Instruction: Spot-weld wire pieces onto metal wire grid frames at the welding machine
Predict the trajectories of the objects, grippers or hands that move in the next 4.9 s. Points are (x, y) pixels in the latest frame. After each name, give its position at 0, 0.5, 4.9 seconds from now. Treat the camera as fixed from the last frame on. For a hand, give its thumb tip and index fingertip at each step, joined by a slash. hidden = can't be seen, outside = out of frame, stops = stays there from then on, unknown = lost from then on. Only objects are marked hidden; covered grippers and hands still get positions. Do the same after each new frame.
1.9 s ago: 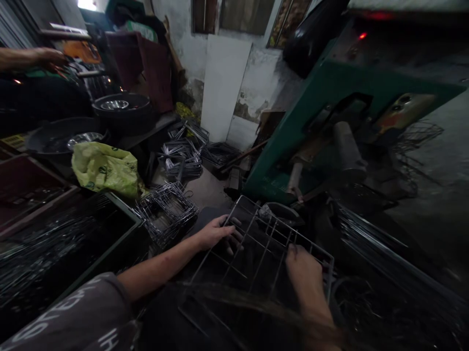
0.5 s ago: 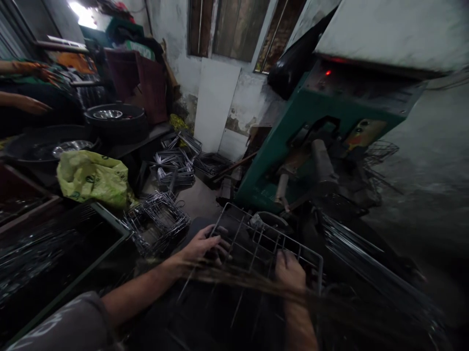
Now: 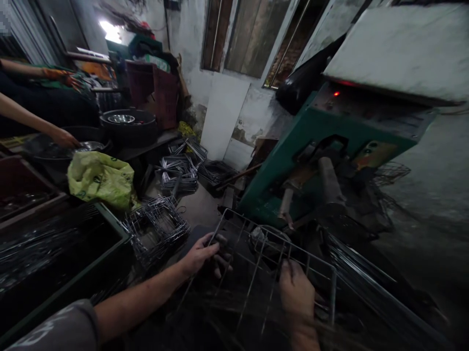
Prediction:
rectangular wire grid frame: (256, 278) (263, 275) (249, 302)
left hand: (219, 244)/(222, 241) (231, 236)/(232, 233) (235, 244)/(237, 239)
right hand: (285, 261)/(280, 261) (288, 249)/(283, 250) outside

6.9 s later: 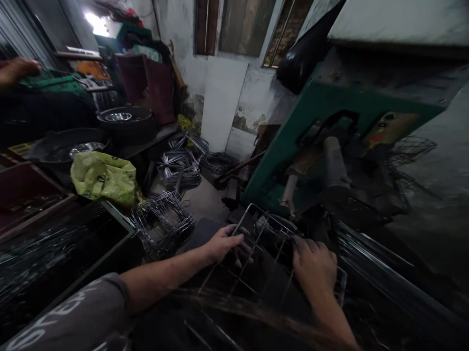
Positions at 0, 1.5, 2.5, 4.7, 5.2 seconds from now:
rectangular wire grid frame: (265, 273) (276, 258) (265, 261) (260, 276) (257, 282)
small bent wire piece: (286, 239) (300, 224) (281, 218) (273, 228) (270, 232)
left hand: (243, 236)/(246, 233) (260, 219)/(260, 218) (233, 214)/(234, 211) (229, 230)/(231, 235) (229, 231)/(231, 236)
right hand: (298, 245)/(295, 239) (320, 232)/(313, 226) (325, 264)/(318, 265) unknown

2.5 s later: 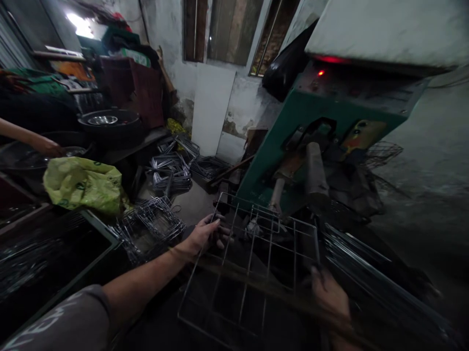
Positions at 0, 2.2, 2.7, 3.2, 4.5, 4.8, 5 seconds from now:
rectangular wire grid frame: (254, 267) (249, 285) (246, 292) (243, 289) (248, 295) (256, 282) (258, 279)
long narrow wire loop: hidden hidden hidden hidden (249, 292) (256, 280) (259, 274)
small bent wire piece: (270, 222) (261, 234) (259, 238) (258, 242) (264, 242) (272, 234) (272, 229)
left hand: (221, 220)/(223, 217) (217, 238)/(220, 242) (217, 239)/(220, 243) (217, 241)/(220, 243) (219, 242)/(222, 243) (224, 233)/(226, 234) (227, 229)/(229, 230)

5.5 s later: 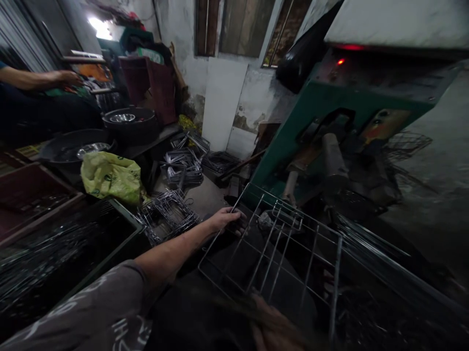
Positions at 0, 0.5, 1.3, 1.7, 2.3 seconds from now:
rectangular wire grid frame: (274, 255) (283, 249) (289, 238) (291, 233) (283, 200)
long narrow wire loop: (276, 253) (279, 251) (285, 241) (289, 235) (289, 202)
small bent wire piece: (287, 215) (295, 208) (299, 201) hidden hidden
left hand: (242, 214)/(244, 217) (249, 207)/(251, 210) (254, 201)/(257, 205) (255, 198)/(257, 201) unknown

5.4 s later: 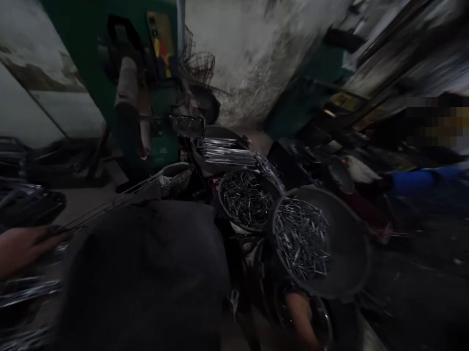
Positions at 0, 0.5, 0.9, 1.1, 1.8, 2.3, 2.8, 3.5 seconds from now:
rectangular wire grid frame: hidden hidden (139, 186) (137, 186) (117, 190) (120, 183) (126, 178) (129, 176)
short wire hook: hidden hidden hidden hidden (135, 182) (138, 175) (142, 170) (145, 167)

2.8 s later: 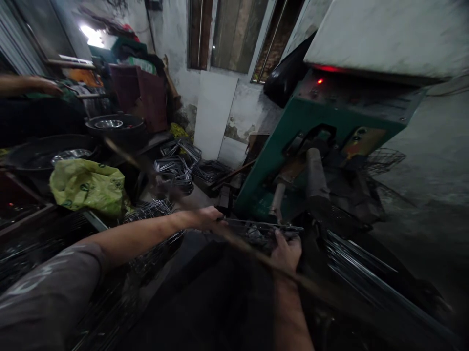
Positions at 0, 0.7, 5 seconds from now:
rectangular wire grid frame: (259, 227) (262, 227) (285, 239)
left hand: (226, 225)/(217, 227) (230, 226)/(222, 229) (247, 233)/(240, 234)
right hand: (277, 229)/(284, 233) (281, 229)/(284, 231) (311, 312)/(311, 311)

